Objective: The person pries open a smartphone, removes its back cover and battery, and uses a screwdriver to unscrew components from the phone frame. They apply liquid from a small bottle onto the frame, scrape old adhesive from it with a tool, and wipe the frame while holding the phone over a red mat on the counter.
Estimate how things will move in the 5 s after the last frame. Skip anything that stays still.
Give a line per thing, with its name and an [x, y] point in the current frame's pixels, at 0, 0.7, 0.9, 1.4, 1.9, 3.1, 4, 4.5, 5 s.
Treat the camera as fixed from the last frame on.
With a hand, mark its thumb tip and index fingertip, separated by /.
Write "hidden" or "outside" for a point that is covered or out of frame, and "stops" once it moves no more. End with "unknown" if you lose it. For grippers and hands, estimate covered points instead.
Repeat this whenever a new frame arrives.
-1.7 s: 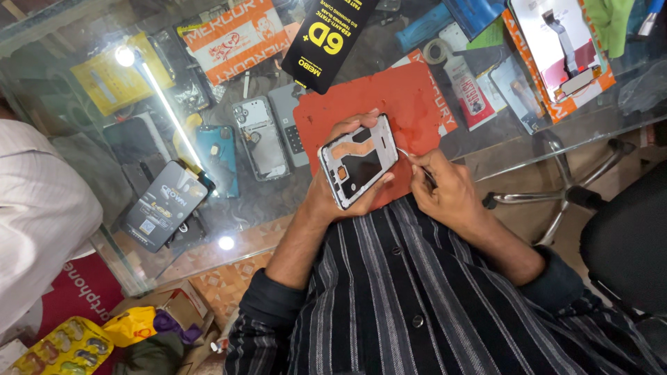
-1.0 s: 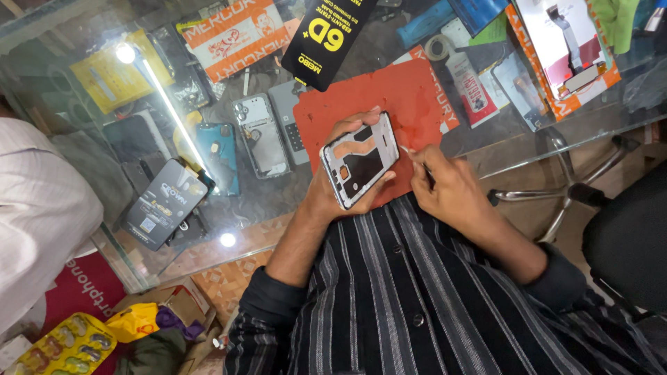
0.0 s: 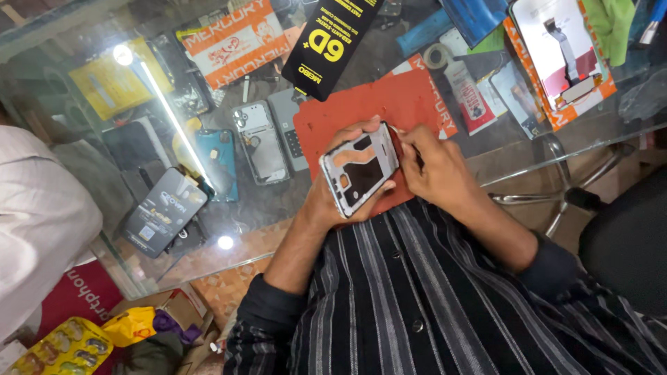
metal tweezers: [410, 144] [413, 154] [415, 153] [414, 150] [414, 154] [413, 150] [421, 170] [419, 181] [416, 177]
right hand: [408, 155]/[412, 148] [407, 155]/[412, 146] [409, 155]/[414, 145] [411, 155]/[414, 149] [408, 154]/[411, 149] [409, 154]/[412, 148] [415, 170]/[416, 163] [414, 181]/[418, 176] [412, 177]/[414, 168]

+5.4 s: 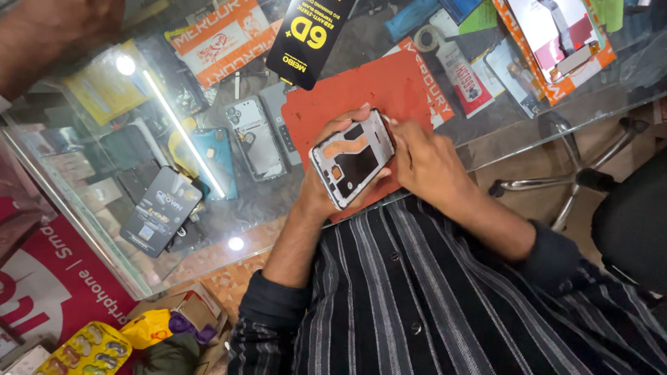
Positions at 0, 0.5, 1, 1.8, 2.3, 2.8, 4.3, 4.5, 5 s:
smartphone frame: [352, 158] [363, 168] [365, 169] [356, 145] [348, 133] stops
metal tweezers: [396, 129] [404, 140] [427, 179] [395, 99] [428, 63] stops
small white bottle with red nozzle: hidden hidden hidden outside hidden hidden [423, 142] [435, 177] [437, 196]
left hand: [390, 176]/[363, 137] [394, 185]/[364, 125] [394, 184]/[366, 132] [375, 152]/[324, 85] [351, 139]/[306, 79] [353, 140]/[310, 79] [354, 139]/[311, 76] [353, 139]/[309, 76] [349, 141]/[306, 77]
right hand: [399, 142]/[400, 132] [404, 145]/[404, 136] [427, 175]/[424, 164] [388, 100]/[386, 86] unknown

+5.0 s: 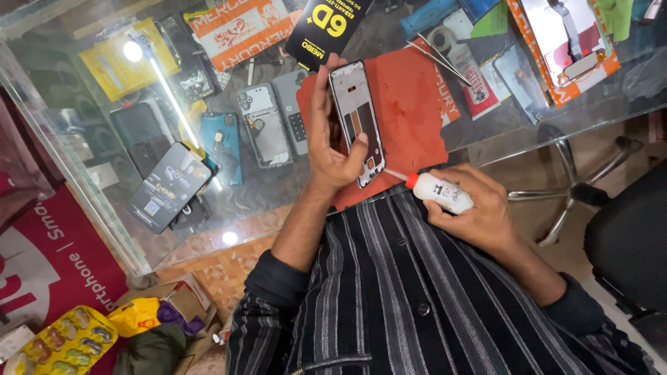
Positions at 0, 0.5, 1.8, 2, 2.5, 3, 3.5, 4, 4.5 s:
smartphone frame: [356, 123] [355, 125] [368, 126] [369, 127] [370, 128] [368, 124] [364, 123] stops
metal tweezers: [440, 60] [440, 60] [398, 85] [396, 85] [393, 89] [399, 126] [404, 153] [402, 156] [395, 131]
small white bottle with red nozzle: [440, 193] [467, 139] outside stops
left hand: [357, 134]/[321, 67] [360, 133]/[321, 66] [368, 135]/[338, 66] [369, 135]/[339, 65] [370, 135]/[340, 66] [369, 131]/[336, 65] [366, 132]/[332, 66] stops
right hand: [429, 202]/[434, 172] [457, 145]/[477, 109] [393, 84]/[398, 75] [393, 84]/[395, 76] [394, 92]/[393, 82] [401, 125]/[394, 114] [408, 166]/[403, 155] [404, 161]/[401, 152] [400, 132]/[392, 124]

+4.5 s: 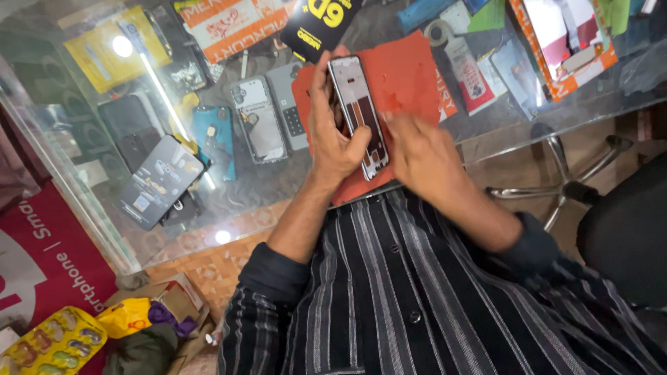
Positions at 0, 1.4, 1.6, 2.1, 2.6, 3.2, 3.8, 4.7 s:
metal tweezers: [392, 125] [377, 72] [379, 76] [376, 74] [378, 72] [379, 67] [389, 116] [375, 68]
right hand: [396, 127]/[388, 118] [383, 80]/[379, 72] [386, 87]/[383, 78] [382, 82]/[381, 74] [385, 80]/[381, 71] [395, 91]/[383, 77] [402, 133]/[391, 117] [388, 88]/[383, 75]

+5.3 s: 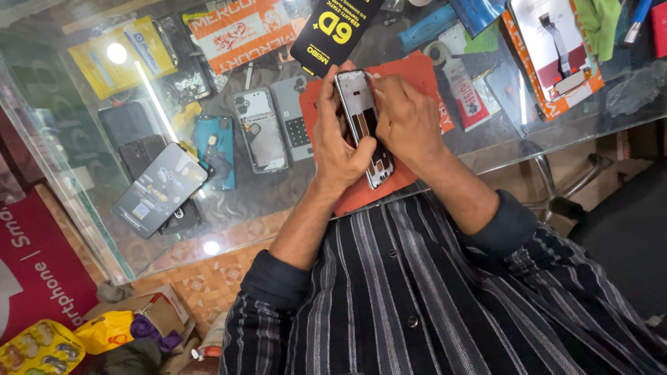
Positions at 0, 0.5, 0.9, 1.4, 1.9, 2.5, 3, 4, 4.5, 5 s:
metal tweezers: [376, 81] [375, 82] [376, 82] [376, 80] [375, 76] [381, 93] [384, 104] [377, 79] stops
right hand: [385, 96]/[379, 80] [385, 93]/[381, 81] [385, 94]/[381, 82] [389, 97]/[377, 78] [388, 95]/[379, 84] [391, 103]/[383, 90] [398, 126]/[385, 108] [385, 94]/[382, 84] [384, 93]/[380, 84] [392, 101]/[382, 84]

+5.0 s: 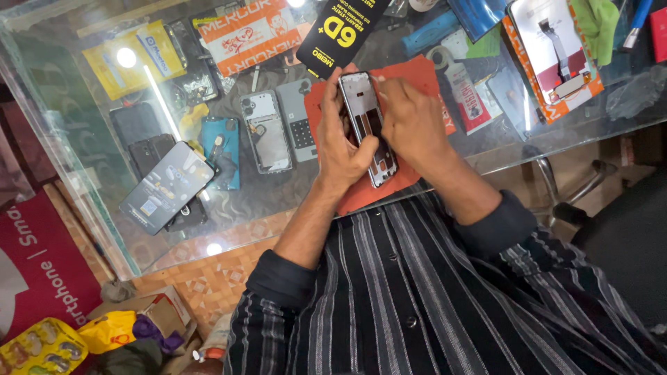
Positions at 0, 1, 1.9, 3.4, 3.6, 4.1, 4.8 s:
smartphone frame: [368, 128] [362, 128] [351, 182] [351, 186] stops
metal tweezers: [379, 83] [408, 174] [394, 157] [393, 157] [393, 163] stops
left hand: [368, 134]/[336, 67] [363, 135]/[332, 76] [358, 177]/[328, 177] [358, 180]/[327, 184] stops
right hand: [395, 104]/[385, 88] [413, 184]/[404, 169] [404, 170]/[397, 156] [404, 178]/[397, 163] [404, 180]/[397, 165] [401, 175]/[401, 169] [404, 176]/[403, 171]

